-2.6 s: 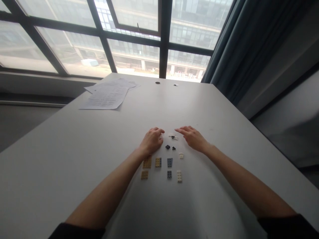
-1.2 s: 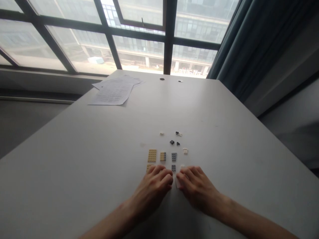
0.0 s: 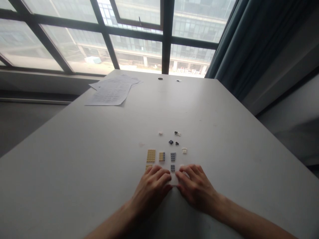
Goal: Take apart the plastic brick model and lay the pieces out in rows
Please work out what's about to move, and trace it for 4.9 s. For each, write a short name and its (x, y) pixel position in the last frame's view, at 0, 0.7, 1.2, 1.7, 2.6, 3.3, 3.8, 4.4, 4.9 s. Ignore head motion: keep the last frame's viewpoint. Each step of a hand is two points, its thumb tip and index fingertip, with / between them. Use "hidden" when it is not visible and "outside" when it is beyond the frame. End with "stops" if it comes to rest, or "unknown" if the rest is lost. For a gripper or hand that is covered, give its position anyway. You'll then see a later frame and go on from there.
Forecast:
small white brick: (160, 133) (160, 133) (175, 143) (177, 151) (182, 161) stops
thin white plate: (179, 135) (179, 135) (179, 135) (179, 135) (179, 135) (179, 135) (181, 134) (190, 143) (191, 152)
left hand: (171, 184)/(171, 183) (163, 132)/(162, 131) (175, 142)/(176, 142) (176, 148)/(174, 154) (140, 138)/(141, 139) stops
right hand: (180, 185)/(176, 175) (192, 162)/(189, 156) (190, 157)/(188, 149) (182, 152)/(180, 151) (182, 161)/(181, 160) (184, 141)/(183, 136) (181, 133)/(180, 134) (192, 144)/(190, 144) (192, 153)/(192, 153)

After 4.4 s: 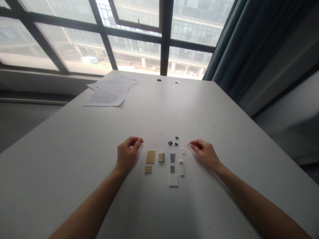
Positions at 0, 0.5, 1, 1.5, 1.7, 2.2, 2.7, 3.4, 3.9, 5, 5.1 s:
thin white plate: (189, 144) (190, 152) (188, 152) (184, 153) (181, 154) (178, 157) stops
left hand: (141, 140)/(142, 142) (141, 140)/(142, 142) (142, 140)/(142, 142) (159, 154)/(161, 148) (172, 171)/(174, 158) (174, 175)/(174, 159) (174, 175)/(174, 159) (173, 174)/(174, 159) (173, 174)/(173, 159) (170, 146)/(169, 141) (172, 145)/(171, 141)
right hand: (192, 145)/(189, 145) (191, 154)/(191, 154) (191, 155)/(187, 149) (187, 157)/(184, 151) (184, 157)/(182, 151) (178, 156)/(176, 156) (176, 157)/(176, 158) (177, 154)/(176, 154) (176, 159)/(173, 160) (178, 144)/(177, 143) (177, 144)/(176, 144)

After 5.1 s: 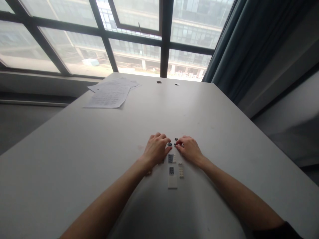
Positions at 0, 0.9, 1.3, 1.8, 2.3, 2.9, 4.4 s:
small black connector: (175, 145) hidden hidden hidden hidden (171, 158) (163, 170)
small black connector: (176, 139) (177, 141) (177, 141) hidden hidden (190, 159) (166, 170)
left hand: (171, 147)/(170, 143) (175, 144)/(174, 144) (175, 144)/(174, 144) (175, 144)/(174, 144) (175, 144)/(175, 144) (170, 159)/(171, 157) (159, 165)/(159, 161)
right hand: (177, 145)/(176, 145) (179, 142)/(178, 141) (180, 143)/(178, 139) (178, 139)/(176, 141) (183, 142)/(177, 142) (192, 161)/(189, 159) (173, 153)/(172, 149)

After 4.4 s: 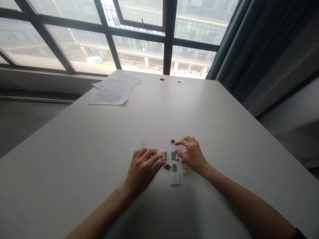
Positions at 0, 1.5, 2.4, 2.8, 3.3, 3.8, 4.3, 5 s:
long white studded brick: (184, 169) (184, 169) (184, 169) (184, 169) (184, 169) (184, 169) (184, 169) (212, 164)
white clip piece: (186, 150) (186, 150) (188, 149) (223, 145) stops
small white brick: (184, 160) (184, 160) (184, 160) (184, 160) (184, 160) (187, 160) (225, 150) (227, 152)
left hand: (163, 162)/(163, 158) (151, 153)/(151, 154) (146, 150)/(147, 147) (149, 152)/(149, 149) (148, 153)/(150, 151) (150, 153)/(151, 152) (150, 153)/(151, 151) (152, 156)/(153, 152)
right hand: (176, 151)/(175, 146) (185, 139)/(186, 141) (188, 159)/(186, 150) (222, 150)/(220, 146) (201, 163)/(196, 156) (188, 160)/(187, 162) (228, 151)/(227, 151) (194, 180)/(187, 169)

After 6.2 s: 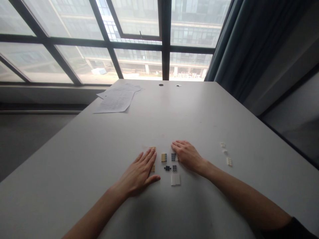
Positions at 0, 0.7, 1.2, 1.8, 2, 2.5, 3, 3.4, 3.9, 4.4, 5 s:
large tan plate: (153, 151) (182, 147) (201, 145) stops
tan and gray brick: (164, 157) (164, 157) hidden hidden hidden hidden (212, 151) stops
gray tapered plate: (173, 157) (173, 157) (175, 157) (176, 156) (193, 160) (217, 149) hidden hidden hidden (217, 150) (217, 150)
left hand: (160, 177)/(159, 153) (218, 170)/(206, 146) (194, 168)/(186, 142) (175, 189)/(172, 160) (189, 194)/(184, 162) (237, 186)/(219, 155) (212, 163)/(202, 143) (208, 165)/(201, 145) (188, 150)/(185, 135) (159, 206)/(161, 173) (161, 183)/(162, 157)
right hand: (177, 151)/(170, 146) (218, 145)/(208, 141) (212, 148)/(202, 141) (180, 168)/(173, 160) (203, 173)/(191, 165) (221, 157)/(214, 151) (218, 153)/(209, 147) (209, 150)/(200, 146) (212, 151)/(204, 144) (176, 184)/(172, 172) (170, 187)/(170, 170)

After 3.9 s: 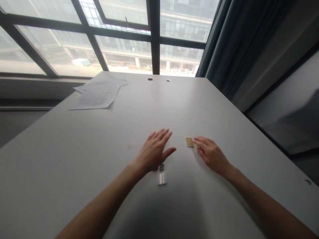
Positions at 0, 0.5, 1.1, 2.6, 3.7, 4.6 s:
small gray brick: (161, 167) (161, 166) hidden hidden hidden (207, 156)
left hand: (175, 149)/(172, 133) (143, 209)/(145, 174) (147, 184)/(148, 157) (181, 171)/(178, 150) (190, 165)/(187, 144) (151, 163)/(152, 149)
right hand: (199, 148)/(191, 141) (162, 184)/(158, 173) (155, 188)/(157, 170) (195, 163)/(192, 154) (202, 160)/(198, 149) (215, 163)/(209, 154)

